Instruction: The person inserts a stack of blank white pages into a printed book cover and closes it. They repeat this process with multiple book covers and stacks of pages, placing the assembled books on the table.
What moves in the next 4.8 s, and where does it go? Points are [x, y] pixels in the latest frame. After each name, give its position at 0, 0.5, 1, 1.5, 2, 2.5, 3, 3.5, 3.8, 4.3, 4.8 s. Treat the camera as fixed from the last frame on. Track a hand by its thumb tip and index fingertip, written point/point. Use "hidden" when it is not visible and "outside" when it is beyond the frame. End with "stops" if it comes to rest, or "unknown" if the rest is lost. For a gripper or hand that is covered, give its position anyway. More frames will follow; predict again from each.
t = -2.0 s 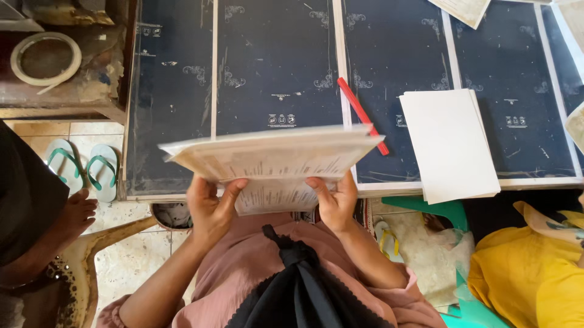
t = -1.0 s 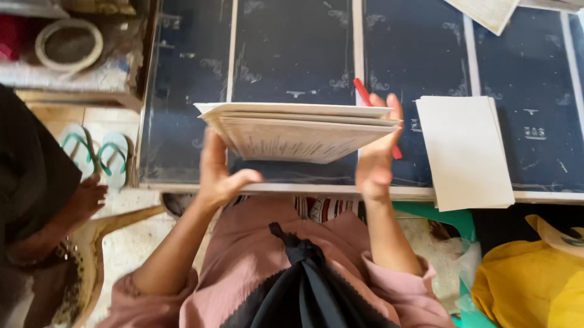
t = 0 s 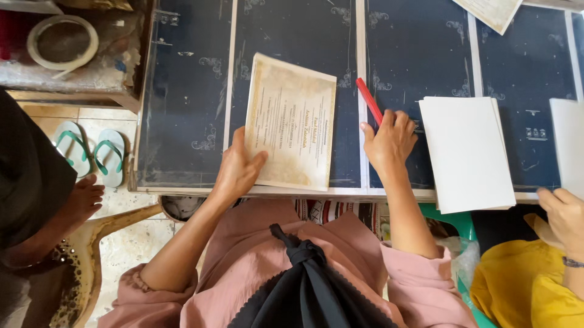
red stick-shaped creasing tool: [375, 111] [443, 48] [465, 23] [393, 73] [346, 151] [347, 150] [348, 155] [338, 158] [378, 137] [462, 150] [460, 167]
printed cream folded cover: [490, 12] [490, 12] outside outside [289, 150] [308, 124] [307, 123] [292, 119] [314, 122] [313, 141] [316, 139]
blank white-and-tan insert sheet: [467, 154] [467, 154] [467, 154] [467, 154] [467, 154] [467, 154] [467, 154] [467, 154] [467, 154] [467, 154] [465, 135]
left hand: [271, 156]/[255, 130] [234, 125]/[227, 87] [241, 89]/[225, 67] [324, 135]/[320, 111] [315, 193]/[296, 185] [305, 177]/[300, 171] [312, 190]/[305, 178] [300, 185]/[293, 180] [284, 168]/[284, 166] [228, 153]/[229, 157] [239, 160]/[240, 152]
right hand: [364, 126]/[386, 114] [450, 54]/[457, 44] [476, 25]/[483, 16] [379, 77]/[380, 100] [309, 175]/[307, 173] [309, 174]/[305, 168] [313, 171]/[310, 173] [305, 176]/[301, 177] [348, 158]/[348, 151] [431, 159]/[465, 164] [454, 175]/[462, 184]

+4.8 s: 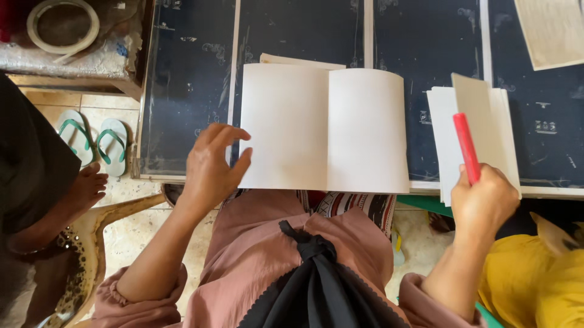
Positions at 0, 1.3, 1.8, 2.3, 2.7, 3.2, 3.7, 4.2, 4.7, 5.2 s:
red stick-shaped creasing tool: [470, 159] [346, 143] [326, 148] [394, 215] [310, 204] [327, 185] [343, 105] [423, 20] [435, 14] [368, 133]
printed cream folded cover: [325, 128] [347, 127] [349, 129] [332, 127] [299, 131] [242, 137] [257, 134] [248, 76] stops
printed cream folded cover: [553, 32] [553, 32] [553, 32] [553, 32] [553, 32] [553, 32] [553, 32] [553, 32] outside [290, 142]
blank white-and-tan insert sheet: [476, 128] [284, 114] [288, 119] [293, 123] [273, 132] hidden hidden hidden hidden hidden
left hand: [246, 149]/[247, 140] [252, 159]/[239, 121] [251, 156]/[244, 124] [308, 175]/[317, 133] [267, 121]/[261, 79] [261, 169]/[260, 124] [260, 169]/[261, 124] [274, 163]/[273, 116] [265, 123]/[259, 95] [237, 114]/[272, 108]
right hand: [464, 168]/[472, 177] [333, 148]/[340, 137] [326, 153]/[331, 143] [369, 220]/[371, 198] [305, 212]/[304, 182] [334, 194]/[326, 176] [347, 104]/[336, 92] [409, 33]/[425, 32] [439, 23]/[442, 22] [349, 142]/[352, 135]

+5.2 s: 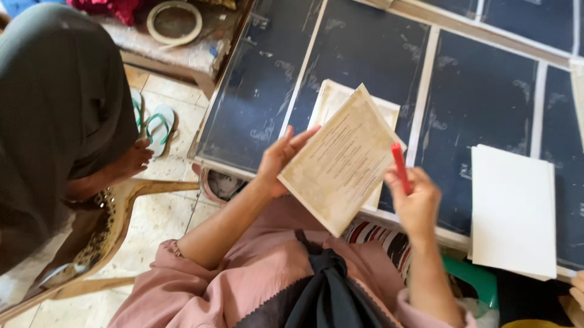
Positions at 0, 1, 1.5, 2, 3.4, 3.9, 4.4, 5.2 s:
red stick-shaped creasing tool: [402, 173] [489, 187] [489, 220] [488, 247] [361, 183] [389, 250] [339, 233] [357, 210]
printed cream folded cover: [342, 160] [370, 155] [359, 164] [359, 164] [391, 175] [376, 168] [352, 152] [333, 154]
blank white-and-tan insert sheet: [514, 210] [514, 210] [514, 210] [429, 149] [335, 150] [333, 154] [304, 147] hidden
left hand: [288, 128]/[319, 129] [301, 149]/[300, 140] [265, 143]/[271, 136] [331, 178]/[331, 142] [286, 162]/[289, 135] [342, 203]/[354, 178] [315, 172]/[313, 115] [297, 194]/[305, 146]
right hand: [383, 176]/[387, 172] [451, 194]/[453, 185] [475, 222]/[486, 242] [443, 214]/[444, 223] [356, 186]/[367, 184] [367, 249]/[367, 261] [333, 232]/[340, 211] [359, 211]/[350, 201]

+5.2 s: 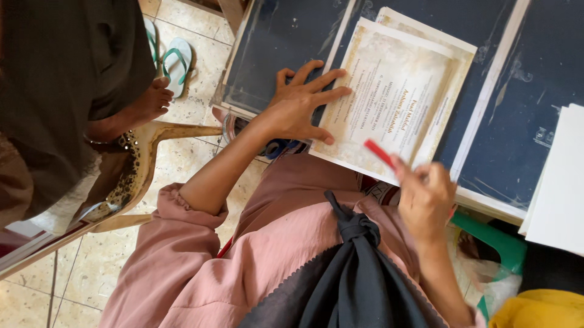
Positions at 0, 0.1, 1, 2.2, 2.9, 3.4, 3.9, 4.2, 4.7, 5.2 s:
red stick-shaped creasing tool: [400, 169] [423, 139] [505, 77] [474, 2] [457, 28] [440, 149] [458, 169] [491, 169] [564, 200] outside
printed cream folded cover: [383, 102] [382, 101] [452, 24] stops
printed cream folded cover: hidden hidden hidden outside outside [466, 80] [456, 117] [443, 119] [450, 115] [427, 107]
blank white-and-tan insert sheet: [558, 180] [558, 180] [558, 180] [558, 180] [558, 180] [558, 180] [558, 180] [558, 180] [558, 180] [581, 111]
left hand: [333, 147]/[348, 91] [333, 148]/[348, 91] [367, 120]/[375, 68] [362, 81]/[364, 52] [340, 59]/[347, 44] [409, 166]/[408, 149] [429, 202]/[410, 192] [368, 155]/[369, 152] [332, 133]/[326, 134] [394, 147]/[401, 112]
right hand: [402, 171]/[393, 159] [419, 135]/[412, 128] [502, 76]/[508, 70] [483, 2]/[488, 0] [456, 39]/[462, 37] [409, 169]/[404, 155] [422, 177]/[416, 174] [454, 169]/[453, 164] [525, 199]/[563, 218] outside

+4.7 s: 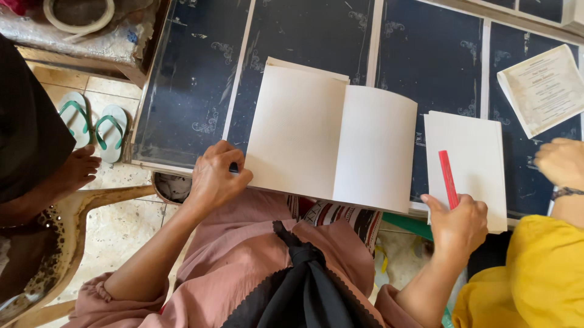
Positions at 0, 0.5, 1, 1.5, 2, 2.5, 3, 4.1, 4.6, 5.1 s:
red stick-shaped creasing tool: [451, 190] [479, 248] [348, 166] [366, 177] [385, 228] [313, 213] [327, 205] [457, 49] [416, 32] [352, 136]
printed cream folded cover: [334, 139] [292, 138] [366, 148] [345, 142] [344, 141] [298, 126] [293, 134] [302, 129] stops
printed cream folded cover: hidden hidden hidden hidden hidden hidden hidden [470, 26] outside [276, 112]
blank white-and-tan insert sheet: [466, 169] [425, 120] [311, 125] [299, 132] [300, 134] hidden hidden hidden hidden hidden
left hand: [243, 172]/[238, 173] [275, 175]/[276, 145] [256, 161]/[253, 136] [257, 162]/[265, 140] [314, 178]/[323, 152] [273, 141]/[264, 89] [266, 167]/[269, 124] [268, 161]/[270, 119] [231, 121]/[240, 103] [227, 136]/[242, 123]
right hand: [424, 196]/[456, 205] [450, 204]/[454, 209] [338, 165]/[344, 166] [356, 171]/[362, 169] [359, 231]/[363, 212] [307, 217]/[308, 191] [317, 211]/[319, 192] [444, 51]/[461, 53] [419, 38]/[419, 33] [332, 144]/[334, 137]

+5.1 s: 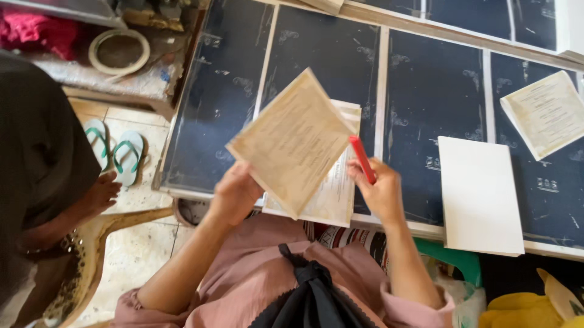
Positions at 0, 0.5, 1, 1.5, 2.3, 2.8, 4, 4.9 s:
red stick-shaped creasing tool: [364, 164] [397, 193] [408, 187] [458, 218] [402, 203] [351, 186] [343, 242] [334, 223]
printed cream folded cover: [292, 143] [349, 169] [323, 169] [340, 168] [391, 172] [379, 169] [359, 151] [310, 159]
blank white-and-tan insert sheet: [480, 195] [480, 195] [480, 195] [480, 195] [350, 140] [321, 151] [305, 158] hidden
left hand: [247, 166]/[260, 153] [336, 244]/[340, 216] [267, 188]/[271, 182] [257, 186]/[252, 191] [273, 184]/[265, 154] [272, 188]/[269, 163] [311, 159]/[308, 126] [277, 193]/[278, 153]
right hand: [345, 172]/[347, 165] [365, 206]/[352, 206] [374, 202]/[378, 198] [438, 215]/[471, 232] [369, 198]/[377, 199] [343, 193]/[349, 179] [329, 246]/[330, 223] [336, 224]/[327, 210]

